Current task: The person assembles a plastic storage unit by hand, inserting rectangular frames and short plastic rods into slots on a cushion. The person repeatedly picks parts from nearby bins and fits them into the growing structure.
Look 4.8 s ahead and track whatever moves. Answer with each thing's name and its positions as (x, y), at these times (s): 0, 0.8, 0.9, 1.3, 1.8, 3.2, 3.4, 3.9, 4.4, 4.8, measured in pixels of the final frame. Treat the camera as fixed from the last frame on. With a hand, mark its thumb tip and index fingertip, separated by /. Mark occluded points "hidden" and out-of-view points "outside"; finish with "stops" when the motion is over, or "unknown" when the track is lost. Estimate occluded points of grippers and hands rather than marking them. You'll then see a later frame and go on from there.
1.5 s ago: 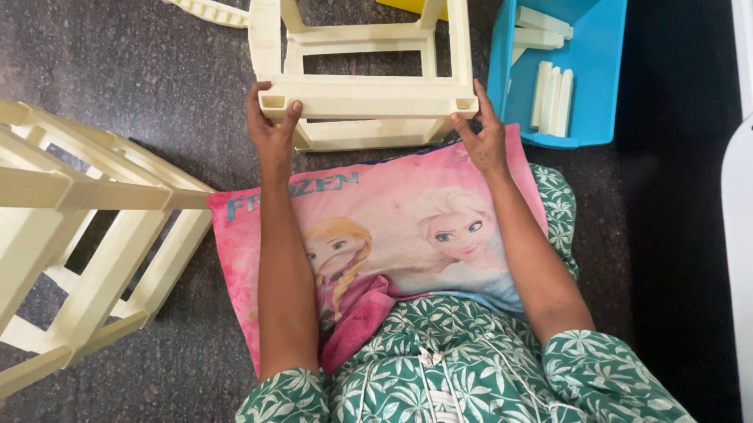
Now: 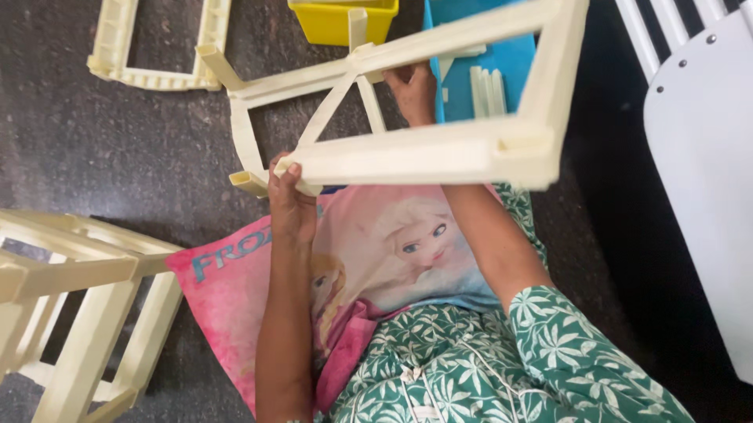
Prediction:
cream rectangular plastic frame: (435, 100) (372, 86) (371, 88) (318, 88) (333, 65) (378, 91) (384, 116) (375, 109) (385, 124) (395, 103)
short cream plastic peg: (306, 186) (283, 187) (278, 189) (264, 186) (268, 189) (253, 194) (246, 195) (243, 195) (298, 185) (306, 184)
short cream plastic peg: hidden hidden hidden (376, 100) (373, 100) hidden hidden hidden (355, 182) (353, 153)
left hand: (296, 168)/(289, 153) (249, 167)/(276, 162) (243, 167)/(271, 163) (224, 168)/(256, 157) (229, 170)/(259, 161) (214, 179)/(243, 160) (206, 180)/(235, 162) (204, 180)/(231, 164) (290, 164)/(276, 144) (300, 169)/(273, 141)
right hand: (383, 67)/(397, 51) (374, 96)/(381, 89) (371, 101)/(376, 88) (368, 100)/(374, 90) (366, 105)/(368, 92) (381, 98)/(371, 96) (392, 94)/(376, 94) (376, 126)/(367, 124) (342, 159)/(337, 170) (349, 129)/(342, 135)

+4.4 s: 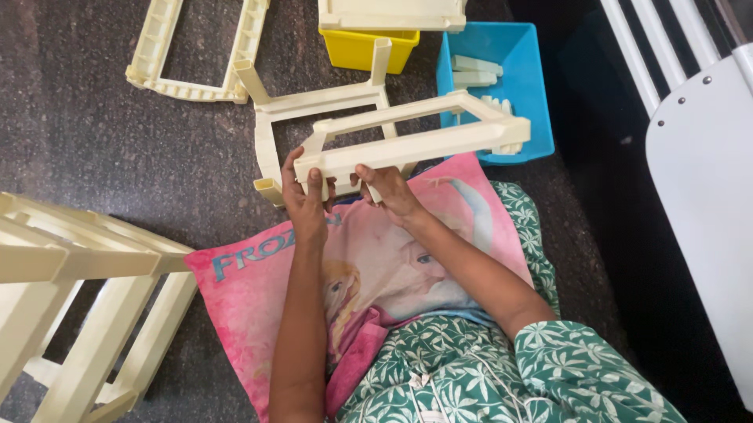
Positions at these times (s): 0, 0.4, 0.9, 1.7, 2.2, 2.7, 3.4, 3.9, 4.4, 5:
cream rectangular plastic frame: (406, 139) (417, 120) (405, 147) (394, 133) (340, 112) (328, 113) (332, 121) (336, 129) (332, 126) (323, 107)
short cream plastic peg: (320, 188) (326, 190) (338, 181) hidden hidden hidden hidden hidden hidden (458, 103)
short cream plastic peg: (373, 190) (373, 164) (355, 172) hidden hidden hidden hidden hidden hidden hidden
left hand: (315, 168)/(303, 149) (324, 173)/(300, 146) (333, 183)/(314, 154) (295, 173)/(293, 163) (227, 136)/(229, 127) (224, 121)/(226, 111) (235, 141)/(230, 130) (260, 146)/(238, 136) (248, 150)/(237, 147) (242, 152)/(230, 134)
right hand: (363, 167)/(356, 178) (373, 141)/(364, 146) (340, 162)/(335, 162) (423, 177)/(410, 172) (481, 88)/(468, 79) (431, 106)/(423, 94) (421, 118)/(419, 101) (422, 119)/(418, 108) (417, 120)/(412, 115) (392, 113)/(402, 75)

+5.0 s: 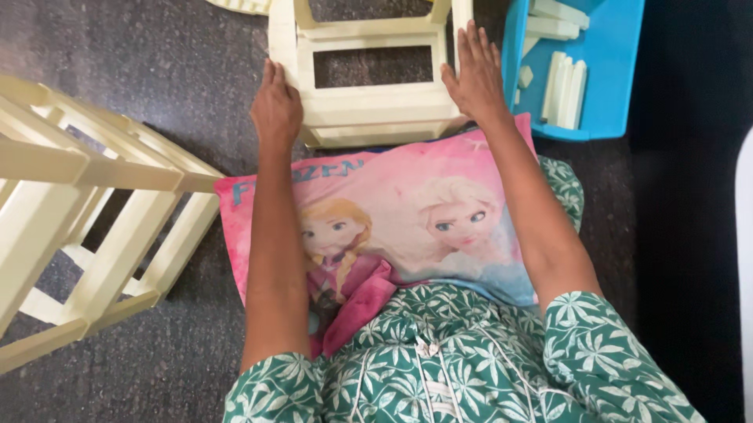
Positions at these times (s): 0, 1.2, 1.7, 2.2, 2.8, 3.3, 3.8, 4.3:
cream rectangular plastic frame: (374, 49) (352, 70) (354, 77) (344, 66) (341, 59) (367, 69) stops
cream plastic rod: (575, 94) (575, 94) (575, 94) (568, 68) (547, 77) (523, 52) (411, 123) (401, 132)
cream plastic rod: (564, 90) (564, 90) (564, 90) (555, 65) (538, 75) (514, 49) (390, 133) (383, 128)
cream plastic rod: hidden hidden hidden (542, 66) (520, 76) (492, 46) (368, 128) (375, 124)
cream plastic rod: hidden hidden hidden hidden (528, 85) (501, 61) (391, 149) (388, 141)
left hand: (285, 85)/(276, 64) (299, 36)/outside (297, 99)/(257, 57) (291, 105)/(260, 78) (290, 103)/(263, 75) (355, 103)/(373, 95) (395, 151)/(397, 127) (400, 141)/(385, 108)
right hand: (445, 69)/(466, 27) (418, 31)/outside (442, 51)/(463, 14) (530, 95)/(574, 78) (521, 102)/(548, 93) (487, 84)/(520, 42) (427, 123)/(430, 84) (411, 143)/(424, 105)

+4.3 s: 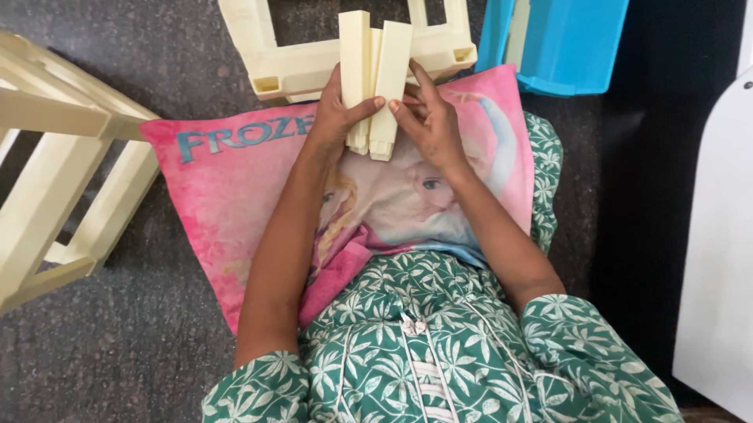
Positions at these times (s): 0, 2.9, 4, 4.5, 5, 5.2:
cream plastic rod: (392, 89) hidden outside stops
cream plastic rod: (372, 82) (385, 37) hidden hidden hidden hidden
cream plastic rod: (355, 78) (345, 64) (312, 54) (316, 51) (298, 48) (303, 49)
cream plastic rod: (368, 100) (363, 85) (336, 66) (336, 62) (334, 66) (339, 72)
left hand: (384, 101)/(367, 60) (376, 97)/(358, 64) (350, 69)/(331, 57) (347, 61)/(331, 55) (337, 65)/(317, 52) (339, 64)/(324, 54)
right hand: (395, 105)/(412, 62) outside unknown

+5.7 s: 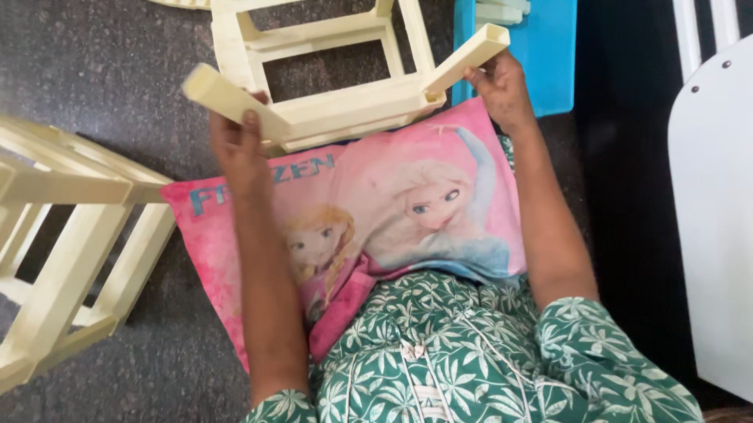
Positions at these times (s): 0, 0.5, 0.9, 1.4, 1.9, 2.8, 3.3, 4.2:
cream rectangular plastic frame: (182, 4) (182, 4) (182, 4) (182, 4) (182, 4) (182, 4) (182, 4) outside
cream plastic rod: (233, 101) (221, 96) (223, 105) (229, 116) (271, 147) (271, 147) (242, 117) (254, 117)
cream plastic rod: (465, 61) (461, 56) (456, 71) (452, 68) (436, 106) (436, 106) (453, 73) (474, 84)
left hand: (257, 113)/(246, 94) (243, 112)/(229, 89) (244, 115)/(235, 91) (247, 132)/(238, 109) (244, 74)/(201, 46) (237, 55)/(214, 47) (204, 102)/(213, 101) (213, 39)/(212, 21)
right hand: (466, 69)/(470, 51) (465, 67)/(467, 58) (459, 82)/(463, 63) (451, 82)/(456, 62) (403, 40)/(417, 3) (409, 22)/(409, 15) (471, 22)/(448, 27) (523, 72)/(474, 74)

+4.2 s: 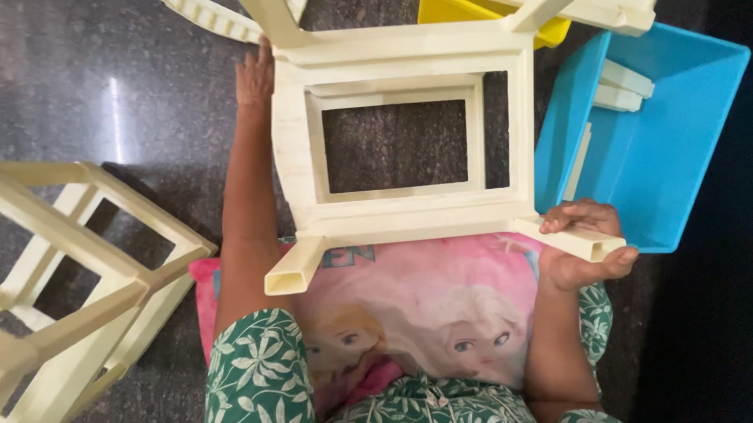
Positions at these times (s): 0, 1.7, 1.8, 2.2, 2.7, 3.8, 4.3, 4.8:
cream rectangular plastic frame: (229, 14) (472, 188) (493, 215) (454, 167) (444, 153) (431, 118) (419, 106) (396, 101)
cream plastic rod: (567, 240) (573, 338) (573, 338) (573, 338) (573, 338) (573, 338) (573, 338) hidden
right hand: (638, 258)/(568, 218) (710, 272)/(717, 216) (698, 233)/(693, 185) (643, 157)/(616, 140) (628, 152)/(602, 132) (615, 136)/(637, 85) (536, 75)/outside (515, 94)/outside

